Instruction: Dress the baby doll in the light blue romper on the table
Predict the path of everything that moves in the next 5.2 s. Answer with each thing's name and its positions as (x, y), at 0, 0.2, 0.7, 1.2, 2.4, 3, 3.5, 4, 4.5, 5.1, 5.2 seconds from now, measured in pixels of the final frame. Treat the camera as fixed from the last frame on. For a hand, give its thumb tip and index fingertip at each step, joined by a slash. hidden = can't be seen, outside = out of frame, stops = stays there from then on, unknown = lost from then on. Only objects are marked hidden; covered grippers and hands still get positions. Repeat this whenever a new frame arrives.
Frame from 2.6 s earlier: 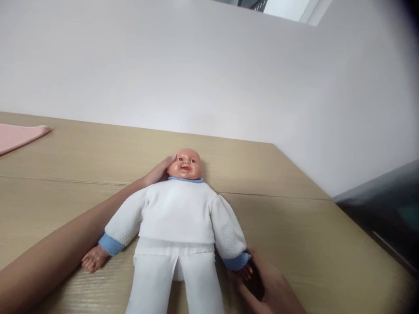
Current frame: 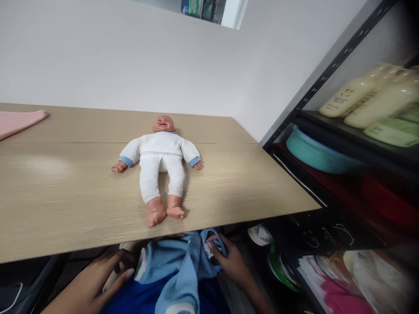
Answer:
light blue romper: (185, 273) (186, 273) (172, 219) (151, 219) (155, 225) (171, 210) (171, 209) (171, 210) (172, 210) (173, 220) (171, 222)
left hand: (131, 276)/(135, 266) (140, 304)/(156, 274) (170, 167)/(170, 171) (144, 150)/(145, 152) (165, 171)/(166, 172) (147, 173)/(158, 170) (142, 203)/(160, 188) (136, 198)/(159, 197) (150, 192)/(160, 187) (146, 203)/(142, 204) (147, 205)/(144, 209)
right hand: (208, 241)/(207, 246) (204, 242)/(210, 252) (186, 190)/(184, 168) (207, 152)/(206, 140) (212, 190)/(181, 160) (165, 216)/(155, 193) (173, 191)/(162, 186) (176, 191)/(164, 189) (156, 198)/(160, 178) (153, 201)/(157, 196) (155, 201)/(157, 196)

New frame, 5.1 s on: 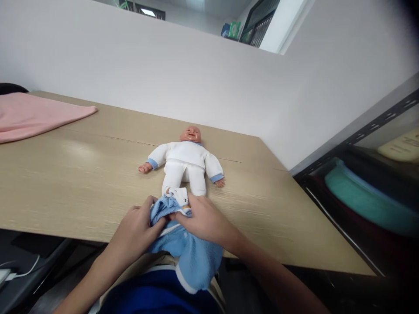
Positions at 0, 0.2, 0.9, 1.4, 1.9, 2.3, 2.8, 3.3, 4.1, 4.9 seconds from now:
light blue romper: (187, 238) (185, 240) (186, 243) (182, 230) (186, 230) (190, 210) (187, 203) (188, 210) (202, 203) (199, 205)
left hand: (164, 213)/(160, 212) (165, 215)/(160, 217) (166, 226)/(169, 207) (170, 204)/(168, 191) (167, 214)/(167, 195) (169, 203)/(172, 200) (162, 177)/(166, 180) (191, 194)/(189, 185) (189, 194)/(197, 190) (207, 191)/(213, 187)
right hand: (172, 213)/(176, 208) (174, 214)/(176, 209) (187, 225)/(182, 212) (177, 207)/(178, 190) (184, 212)/(180, 199) (184, 201)/(183, 191) (192, 191)/(188, 183) (196, 192)/(191, 193) (218, 193)/(207, 178) (217, 209)/(208, 201)

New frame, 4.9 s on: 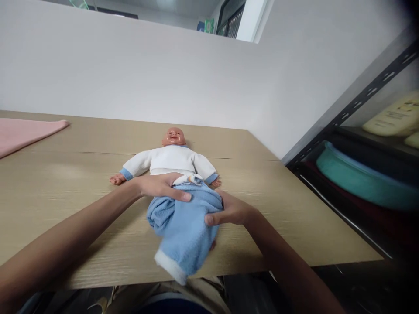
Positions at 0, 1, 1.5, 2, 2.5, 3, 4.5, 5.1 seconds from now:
light blue romper: (185, 220) (185, 207) (188, 213) (191, 229) (187, 227) (186, 226) (168, 213) (165, 201)
left hand: (190, 202)/(200, 194) (182, 200)/(200, 196) (201, 213)/(208, 200) (189, 230)/(188, 211) (187, 224)/(196, 201) (185, 221)/(197, 200) (168, 214)/(160, 199) (148, 188)/(142, 193)
right hand: (205, 223)/(196, 212) (215, 200)/(212, 212) (205, 207)/(205, 187) (210, 240)/(214, 225) (207, 233)/(212, 214) (208, 227)/(209, 214) (192, 196)/(192, 193) (185, 178)/(189, 179)

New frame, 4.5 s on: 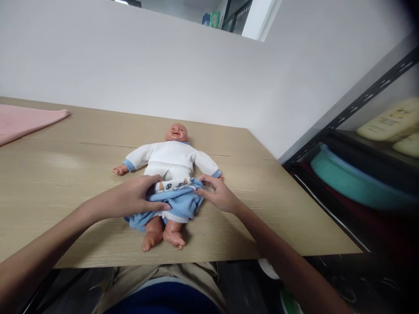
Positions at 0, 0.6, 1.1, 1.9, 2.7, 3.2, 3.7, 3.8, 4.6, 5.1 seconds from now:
light blue romper: (170, 203) (167, 193) (167, 187) (172, 180) (172, 177) (173, 172) (174, 172) stops
left hand: (171, 204)/(163, 190) (151, 179)/(145, 184) (154, 168)/(151, 171) (160, 154)/(159, 161) unknown
right hand: (193, 188)/(193, 187) (186, 172)/(190, 174) (186, 167)/(189, 169) (188, 156)/(189, 160) (192, 164)/(195, 170) (195, 156)/(194, 158) (185, 152)/(187, 151) (186, 151)/(189, 152) (195, 156)/(194, 157) (197, 159)/(200, 158)

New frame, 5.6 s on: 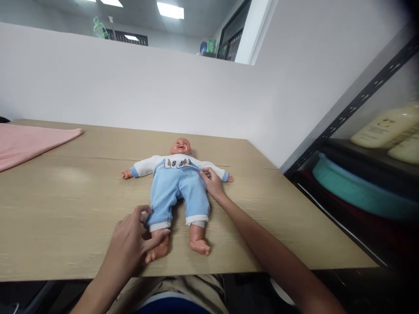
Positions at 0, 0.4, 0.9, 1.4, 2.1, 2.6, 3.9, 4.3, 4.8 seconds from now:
baby doll in white outfit: (178, 179) (178, 179) (178, 179) (182, 179) (176, 169) stops
light blue romper: (179, 188) (179, 187) (179, 190) (180, 187) (176, 179) (176, 180) stops
left hand: (163, 228)/(151, 214) (153, 183)/(147, 180) (162, 167)/(158, 167) (159, 163)/(157, 166) (156, 170)/(156, 170) (153, 156)/(151, 161) (167, 156)/(166, 157) (165, 160)/(163, 161) (164, 161)/(166, 159)
right hand: (199, 171)/(201, 171) (200, 170)/(202, 169) (201, 170)/(201, 166) (157, 163)/(146, 162) (164, 156)/(154, 155) (162, 157)/(167, 160) unknown

